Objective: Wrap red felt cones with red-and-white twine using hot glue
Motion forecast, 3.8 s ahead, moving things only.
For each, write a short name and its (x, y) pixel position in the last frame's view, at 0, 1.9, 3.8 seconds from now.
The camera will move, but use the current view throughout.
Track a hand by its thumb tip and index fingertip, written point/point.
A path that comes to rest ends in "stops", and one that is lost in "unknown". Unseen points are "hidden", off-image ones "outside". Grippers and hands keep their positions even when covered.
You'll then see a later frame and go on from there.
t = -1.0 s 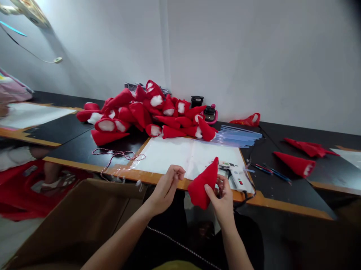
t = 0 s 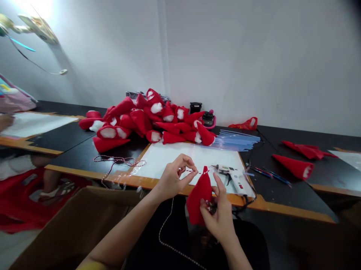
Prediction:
stuffed red felt cone: (199, 198) (207, 218) (184, 194)
red-and-white twine: (168, 217) (210, 180) (211, 183)
small thread snips: (212, 205) (224, 200) (219, 199)
left hand: (197, 172)/(192, 167) (205, 185)/(204, 191) (189, 199)/(194, 204)
right hand: (204, 203)/(213, 175) (214, 199)/(211, 193) (204, 192)/(212, 184)

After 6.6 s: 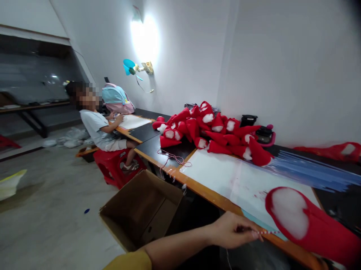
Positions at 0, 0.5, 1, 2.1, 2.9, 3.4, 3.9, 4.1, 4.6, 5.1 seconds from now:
stuffed red felt cone: hidden (298, 211) (306, 217) hidden hidden hidden hidden hidden hidden hidden
red-and-white twine: (270, 232) (273, 243) (294, 255) hidden hidden outside hidden hidden hidden hidden
left hand: (263, 239)/(265, 243) (260, 255)/(263, 261) (271, 264)/outside outside outside outside unknown

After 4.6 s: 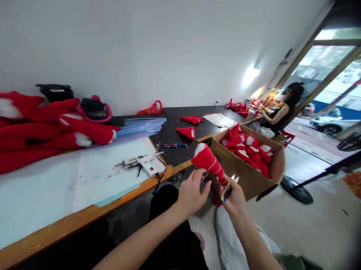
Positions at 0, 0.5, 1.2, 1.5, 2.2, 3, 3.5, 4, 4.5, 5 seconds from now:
stuffed red felt cone: (208, 160) (205, 162) (204, 181) (196, 195) (207, 187) (210, 174) (212, 194) (222, 159) (230, 157) (210, 155)
red-and-white twine: (210, 168) (204, 173) (213, 182) (203, 193) (201, 186) (198, 173) (201, 177) (202, 178) (199, 181) (199, 164)
small thread snips: (229, 189) (227, 189) (240, 188) (238, 190) (239, 184) (239, 185) (252, 194) (246, 179) (248, 179) (227, 187)
left hand: (209, 183)/(206, 172) (204, 182)/(200, 168) (191, 189)/(189, 175) (199, 182)/(201, 180) unknown
right hand: (223, 176)/(223, 173) (219, 177)/(221, 173) (229, 182)/(228, 177) (224, 189)/(223, 184) (230, 177)/(229, 172) (226, 182)/(229, 178) (237, 195)/(240, 191) (241, 170)/(242, 166) (245, 169)/(248, 168) (225, 174)/(222, 169)

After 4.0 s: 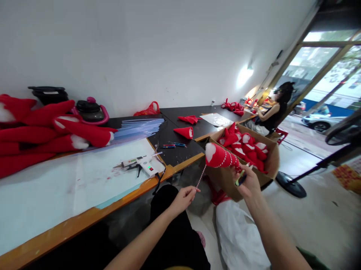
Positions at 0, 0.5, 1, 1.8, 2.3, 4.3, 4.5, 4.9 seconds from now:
stuffed red felt cone: (221, 157) (228, 155) (209, 153) (201, 153) (202, 153) hidden (209, 160) (203, 171)
red-and-white twine: (201, 176) (199, 179) (198, 162) (194, 159) (194, 159) (188, 182) (189, 183) (196, 180)
small thread snips: (243, 175) (245, 175) (226, 184) (218, 183) (220, 182) hidden (231, 175) (230, 173)
left hand: (198, 188)/(200, 193) (180, 203)/(183, 203) (201, 167)/(195, 156) (189, 161)/(188, 158) (192, 166)/(191, 164) (176, 198)/(171, 206) (174, 202)/(171, 208) (190, 178)/(192, 181)
right hand: (239, 167)/(240, 163) (243, 166)/(245, 165) (223, 171)/(220, 166) (213, 172)/(211, 167) (216, 170)/(213, 165) unknown

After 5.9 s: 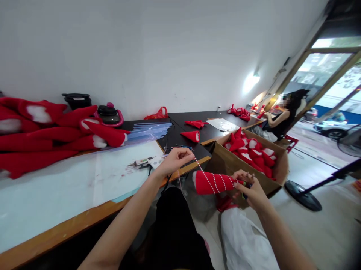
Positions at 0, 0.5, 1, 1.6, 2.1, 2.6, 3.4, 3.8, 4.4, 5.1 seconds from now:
stuffed red felt cone: (212, 183) (220, 166) (220, 156) (147, 176) (86, 205) (103, 202) (92, 199) (96, 194) (101, 193) (104, 192)
red-and-white twine: (203, 173) (203, 170) (203, 182) (110, 175) (30, 223) (73, 243) (89, 207) (96, 202) (98, 203) (105, 193)
small thread snips: (248, 185) (249, 179) (241, 173) (183, 165) (125, 173) (129, 170) (120, 186) (125, 203) (132, 205) (128, 202)
left hand: (197, 156)/(193, 162) (201, 174)/(201, 177) (192, 203)/(195, 202) (99, 155)/(107, 158) outside/(12, 208) (19, 240)/(31, 226) (68, 221)/(77, 209) (77, 212)/(78, 210) (71, 211)/(88, 204) (97, 216)/(100, 206)
right hand: (232, 183)/(234, 180) (242, 170)/(243, 166) (235, 163)/(238, 161) (167, 168)/(171, 163) (105, 184)/(113, 177) (111, 180)/(116, 175) (104, 191)/(105, 180) (123, 202)/(105, 196) (131, 203)/(112, 199) (128, 201)/(113, 197)

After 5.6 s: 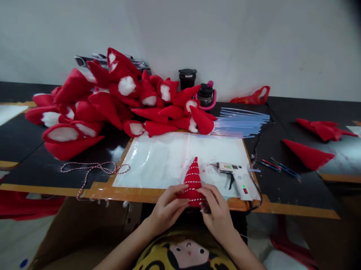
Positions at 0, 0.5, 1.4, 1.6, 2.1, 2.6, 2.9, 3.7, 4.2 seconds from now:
red-and-white twine: (192, 189) (188, 192) (192, 196) (191, 196) (194, 195) (195, 196) (195, 195) (196, 190) (196, 191)
white hot glue gun: (238, 176) (238, 176) (238, 176) (235, 173) (248, 214) (242, 216) (240, 217) (235, 209) (227, 200)
left hand: (183, 203)/(188, 201) (175, 197)/(178, 196) (183, 206)/(185, 200) (182, 205)/(185, 199) (187, 203)/(190, 197) (188, 202)/(193, 199) (188, 203)/(193, 201) (192, 206)/(196, 205) (191, 206)/(195, 206)
right hand: (208, 204)/(198, 190) (202, 201)/(194, 187) (231, 181)/(239, 178) (235, 184)/(241, 181) (239, 226)/(239, 221) (233, 227)/(234, 219) (232, 228)/(231, 221) (229, 219)/(226, 211) (222, 209)/(221, 202)

